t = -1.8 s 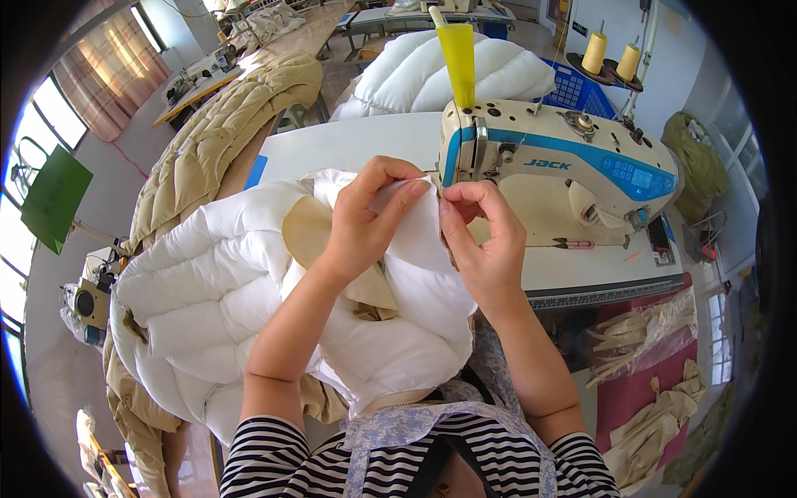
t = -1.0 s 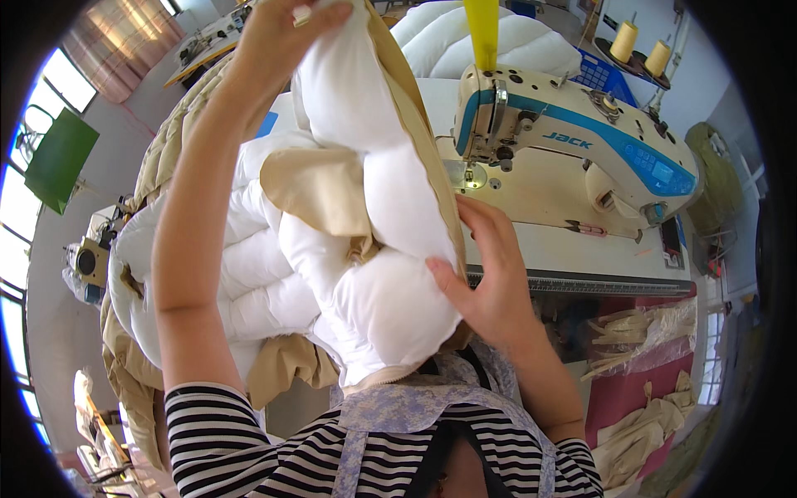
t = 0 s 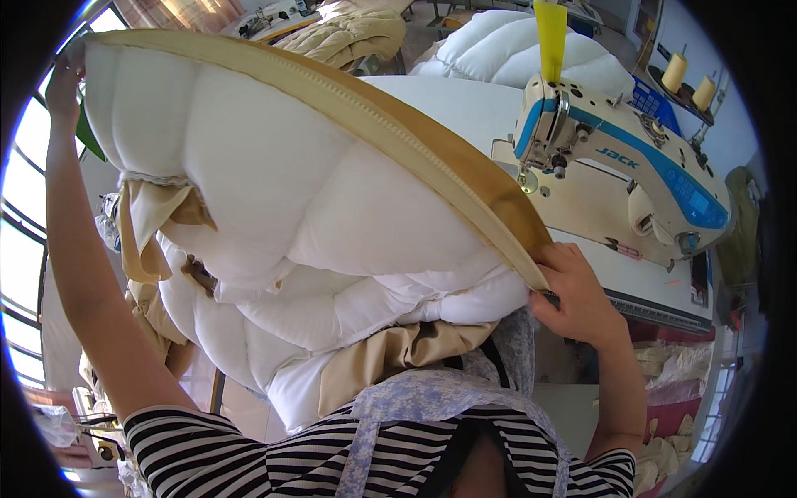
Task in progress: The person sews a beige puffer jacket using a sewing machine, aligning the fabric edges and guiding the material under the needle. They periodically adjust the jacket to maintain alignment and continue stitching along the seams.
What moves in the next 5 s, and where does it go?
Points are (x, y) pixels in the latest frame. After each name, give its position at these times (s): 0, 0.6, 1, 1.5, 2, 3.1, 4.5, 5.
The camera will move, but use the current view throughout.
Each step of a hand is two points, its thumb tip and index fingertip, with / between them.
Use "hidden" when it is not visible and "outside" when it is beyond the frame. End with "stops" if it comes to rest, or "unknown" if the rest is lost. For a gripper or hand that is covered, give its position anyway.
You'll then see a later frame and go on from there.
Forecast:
beige puffer jacket with white padding: (299, 230) (308, 262) (310, 241) (318, 243) (315, 245) (238, 272) (373, 224) (398, 241)
right hand: (534, 298)/(527, 279) (482, 325)/(485, 295) (469, 278)/(472, 267) (482, 264)/(491, 250) (481, 250)/(494, 251) (460, 377)/(461, 372) (456, 305)/(454, 304) (515, 224)/(533, 205)

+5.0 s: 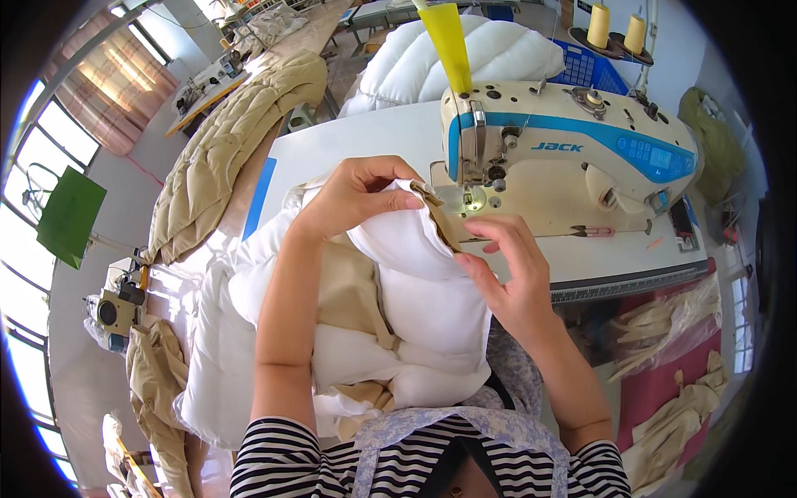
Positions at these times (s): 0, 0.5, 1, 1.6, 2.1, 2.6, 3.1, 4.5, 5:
beige puffer jacket with white padding: (349, 311) (347, 310) (350, 309) (348, 305) (349, 305) (348, 305) (358, 307) (365, 295) (368, 285)
left hand: (412, 202)/(415, 190) (414, 207)/(418, 188) (416, 210)/(422, 189) (418, 204)/(422, 184) (416, 203)/(427, 185) (410, 189)/(420, 175) (460, 215)/(457, 213) (455, 237)/(463, 225) (453, 226)/(462, 213)
right hand: (462, 260)/(475, 235) (434, 236)/(446, 215) (439, 220)/(441, 206) (445, 219)/(442, 204) (445, 218)/(442, 205) (447, 222)/(446, 199) (482, 276)/(478, 270) (489, 247)/(474, 227) (490, 238)/(472, 215)

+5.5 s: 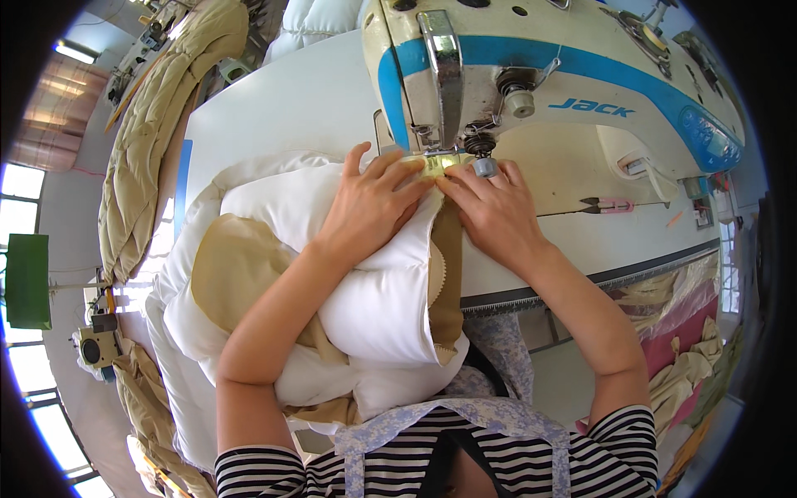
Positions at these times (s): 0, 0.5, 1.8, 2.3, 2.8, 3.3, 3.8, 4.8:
beige puffer jacket with white padding: (318, 293) (324, 292) (333, 331) (316, 317) (308, 304) (303, 284) (321, 316) (313, 285)
left hand: (415, 198)/(425, 184) (411, 194)/(424, 181) (401, 228)/(393, 216) (425, 273)/(441, 258) (426, 267)/(442, 250) (427, 240)/(414, 235) (394, 253)/(394, 242) (434, 234)/(439, 211)
right hand: (466, 202)/(443, 179) (465, 197)/(447, 178) (427, 338)/(410, 331) (433, 370)/(429, 362) (442, 364)/(434, 355) (429, 338)/(420, 331) (447, 356)/(432, 350) (445, 357)/(436, 345)

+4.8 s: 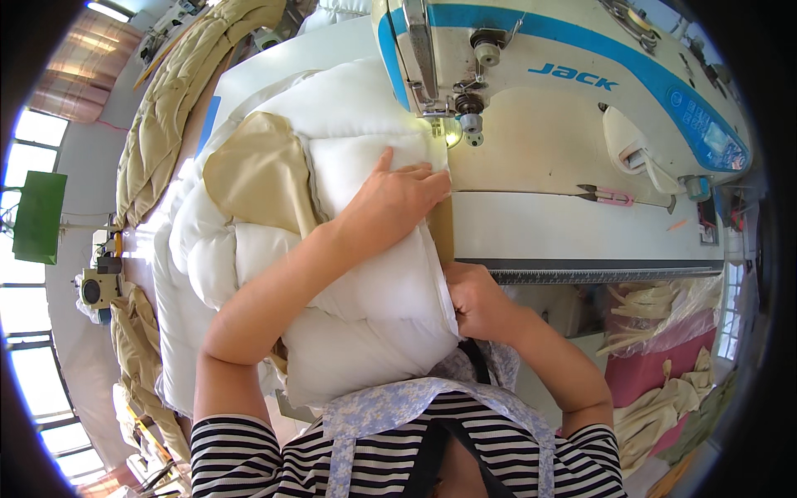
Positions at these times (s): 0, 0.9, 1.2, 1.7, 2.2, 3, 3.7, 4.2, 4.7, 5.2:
beige puffer jacket with white padding: (311, 230) (292, 248) (302, 242) (303, 234) (290, 228) (287, 245) (219, 215) (278, 237) (282, 249) (288, 249)
left hand: (432, 200)/(440, 180) (393, 228)/(405, 213) (436, 252)/(438, 247) (440, 249)/(441, 240) (439, 172)/(443, 160) (215, 373)/(171, 369) unknown
right hand: (426, 321)/(419, 306) (412, 374)/(404, 359) (413, 376)/(410, 363) (415, 371)/(412, 361) (425, 305)/(403, 287) (434, 362)/(428, 346) (386, 363)/(387, 348) (368, 405)/(370, 373) (415, 356)/(437, 318) (404, 347)/(396, 343)

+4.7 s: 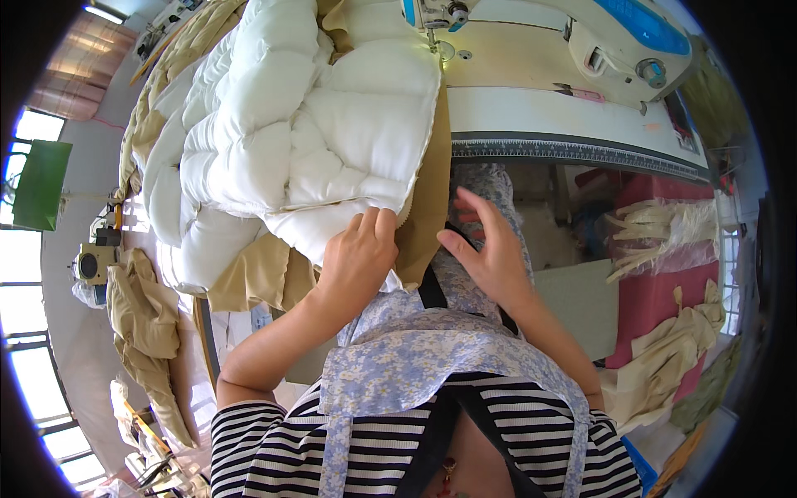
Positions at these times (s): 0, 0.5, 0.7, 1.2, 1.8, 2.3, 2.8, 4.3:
beige puffer jacket with white padding: (299, 143) (305, 141) (308, 139) (307, 121) (319, 101) (314, 108) (313, 107) (317, 93)
left hand: (380, 237)/(382, 221) (400, 253)/(414, 231) (398, 245)/(409, 234) (411, 143)/(395, 137) (421, 105)/(422, 94) (420, 147)/(430, 140) (424, 148)/(434, 138) (434, 122)/(438, 117)
right hand: (433, 239)/(449, 205) (419, 245)/(410, 248) (425, 248)/(421, 240) (421, 209)/(400, 186) (429, 262)/(419, 248) (441, 266)/(419, 254) (438, 262)/(419, 249) (434, 202)/(428, 192)

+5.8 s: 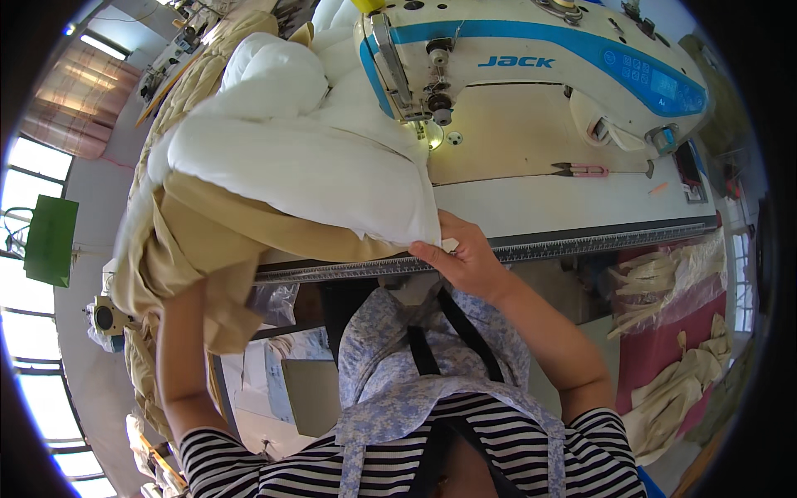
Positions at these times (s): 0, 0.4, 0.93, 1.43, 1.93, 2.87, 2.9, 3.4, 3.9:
beige puffer jacket with white padding: (280, 168) (288, 165) (284, 170) (296, 175) (300, 171) (280, 156) (279, 158) stops
left hand: (251, 240)/(234, 213) (357, 264)/(357, 256) (416, 247)/(414, 216) (404, 209)/(412, 194) (417, 215)/(422, 203) (397, 170)/(405, 160) (392, 169)/(400, 159) (379, 204)/(385, 184) (367, 215)/(359, 182)
right hand: (411, 253)/(402, 245) (417, 288)/(418, 275) (320, 212)/(331, 211) (446, 252)/(436, 242) (443, 264)/(442, 257) (421, 227)/(433, 204) (420, 225)/(433, 202) (419, 231)/(432, 218) (422, 226)/(426, 213)

